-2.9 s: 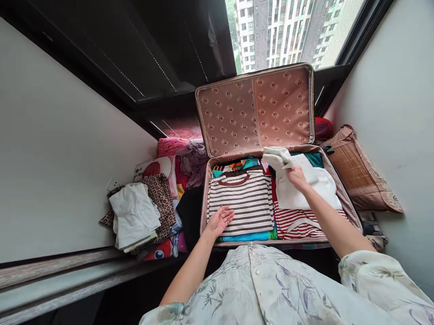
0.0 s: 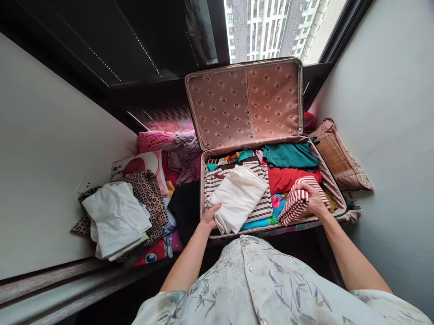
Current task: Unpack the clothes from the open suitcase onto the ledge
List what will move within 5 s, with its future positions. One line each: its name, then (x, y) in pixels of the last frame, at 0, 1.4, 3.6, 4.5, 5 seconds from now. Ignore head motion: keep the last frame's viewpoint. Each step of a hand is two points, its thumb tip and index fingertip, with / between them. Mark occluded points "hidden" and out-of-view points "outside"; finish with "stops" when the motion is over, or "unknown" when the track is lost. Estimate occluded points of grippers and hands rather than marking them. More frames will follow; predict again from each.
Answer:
white folded garment: (239, 197) (226, 180) hidden hidden hidden
red and white striped garment: (300, 200) (241, 198) hidden hidden hidden
dark green garment: (290, 156) (292, 149) (187, 208) stops
red folded garment: (288, 179) (288, 179) (288, 179) (293, 168) (296, 151)
left hand: (222, 206)/(223, 202) (222, 209)/(224, 204) (172, 240)/(166, 237) (235, 220)/(242, 202) (235, 225)/(242, 204)
right hand: (293, 196)/(294, 193) (295, 145)/(289, 144) (256, 192)/(258, 183) (285, 175)/(281, 169) (290, 159)/(288, 160)

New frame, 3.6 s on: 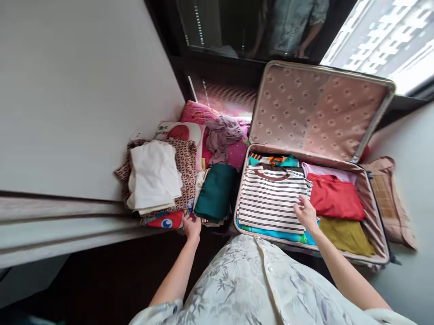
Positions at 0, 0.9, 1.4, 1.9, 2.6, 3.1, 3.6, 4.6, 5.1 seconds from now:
red folded garment: (336, 197) (339, 194) (356, 180) (281, 196) (284, 195) (258, 197) (211, 165) stops
brown and white striped shirt: (273, 200) (273, 200) (273, 200) (273, 200) (242, 195) (218, 237) (217, 217) stops
dark brown folded garment: hidden hidden hidden hidden hidden hidden (283, 186) (271, 196) (211, 179)
left hand: (198, 216)/(193, 211) (264, 221)/(274, 207) (265, 227)/(275, 209) (257, 222)/(259, 214) (265, 219)/(265, 223) unknown
right hand: (296, 204)/(297, 194) (327, 197)/(323, 190) (349, 186)/(344, 185) (273, 228)/(265, 208) (277, 205)/(268, 194) (256, 240)/(244, 236) (229, 209)/(221, 210) (267, 211)/(266, 209) (226, 201)/(219, 192)

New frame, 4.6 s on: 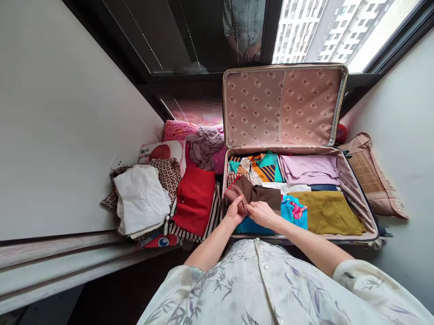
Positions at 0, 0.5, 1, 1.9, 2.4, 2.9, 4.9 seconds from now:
dark brown folded garment: (253, 195) (191, 191) (194, 205) (194, 205) (194, 205) (194, 205) hidden
blue floral garment: (283, 215) (283, 215) (283, 215) (258, 196) (245, 187) (248, 195) hidden
left hand: (241, 194)/(244, 197) (181, 205)/(186, 200) (219, 216)/(214, 207) unknown
right hand: (251, 211)/(250, 209) (204, 210)/(196, 202) (273, 213)/(273, 197) (316, 206)/(314, 199) (323, 212)/(320, 203) (332, 212)/(335, 209) (268, 218)/(262, 206)

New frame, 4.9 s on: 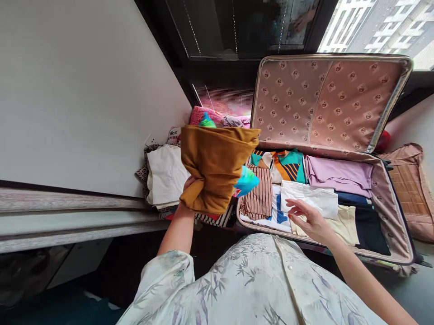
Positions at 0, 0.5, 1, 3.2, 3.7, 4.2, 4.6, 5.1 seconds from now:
white folded top: (310, 199) (310, 199) (308, 198) (367, 183) (357, 198) (326, 223) (325, 222) (328, 230)
lilac folded garment: (338, 175) (338, 175) (338, 175) (352, 179) (334, 189) (349, 215) (359, 219) (336, 217)
cream folded garment: (337, 226) (337, 226) (337, 226) (337, 226) (337, 226) (337, 226) (337, 226) (369, 209)
right hand: (289, 214)/(284, 202) (318, 211)/(320, 206) (305, 211)/(310, 201) (352, 199)/(364, 188) (351, 188)/(348, 186) (334, 217)/(325, 214) (335, 219)/(333, 212) (339, 227)/(336, 216)

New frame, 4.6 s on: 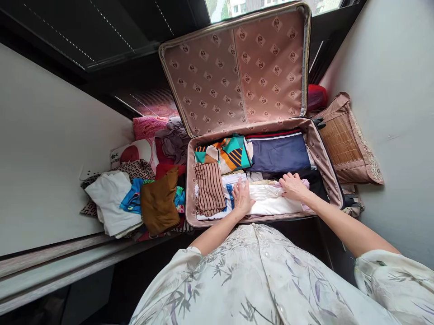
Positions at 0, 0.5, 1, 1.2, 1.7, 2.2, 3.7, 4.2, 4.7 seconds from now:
white folded top: (270, 200) (273, 205) (272, 202) (276, 203) (277, 205) (237, 204) (128, 205) (134, 201) (134, 201)
lilac folded garment: (303, 185) (284, 189) (283, 187) (284, 188) (283, 193) (248, 178) (154, 210) (141, 174) (141, 174)
cream folded garment: (264, 182) (262, 188) (266, 186) (269, 186) (265, 193) (205, 186) hidden hidden hidden
pink and brown striped garment: (210, 189) (210, 189) (210, 189) (210, 189) (210, 189) (210, 189) (210, 189) (205, 191) (170, 196)
left hand: (253, 201)/(248, 181) (260, 202)/(264, 200) (256, 204)/(259, 189) (261, 198)/(265, 191) (256, 207)/(259, 192) (222, 212)/(221, 206) (134, 221)/(127, 217) (200, 196)/(198, 188) (158, 209)/(158, 202)
right hand: (283, 192)/(281, 185) (288, 198)/(285, 188) (288, 196)/(289, 184) (289, 197)/(289, 181) (293, 196)/(285, 189) (256, 179)/(249, 177) (209, 184)/(213, 183) (197, 194)/(199, 188) unknown

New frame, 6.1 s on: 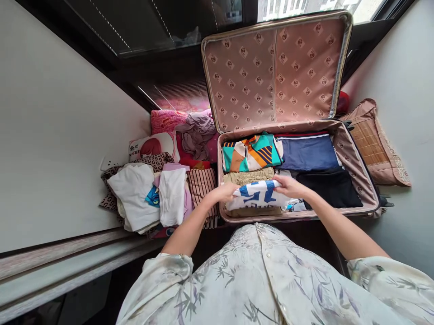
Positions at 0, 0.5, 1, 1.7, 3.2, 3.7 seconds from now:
white jersey with blue 15: (256, 194) (256, 135) (252, 159) (252, 143) (188, 190) (184, 191)
teal and orange patterned shirt: (252, 153) (252, 153) (252, 153) (252, 153) (183, 221) (182, 223)
right hand: (275, 188)/(275, 187) (289, 138)/(279, 130) (269, 152)/(264, 147) (267, 153)/(263, 152) (198, 210)/(199, 209) (204, 220)/(197, 210)

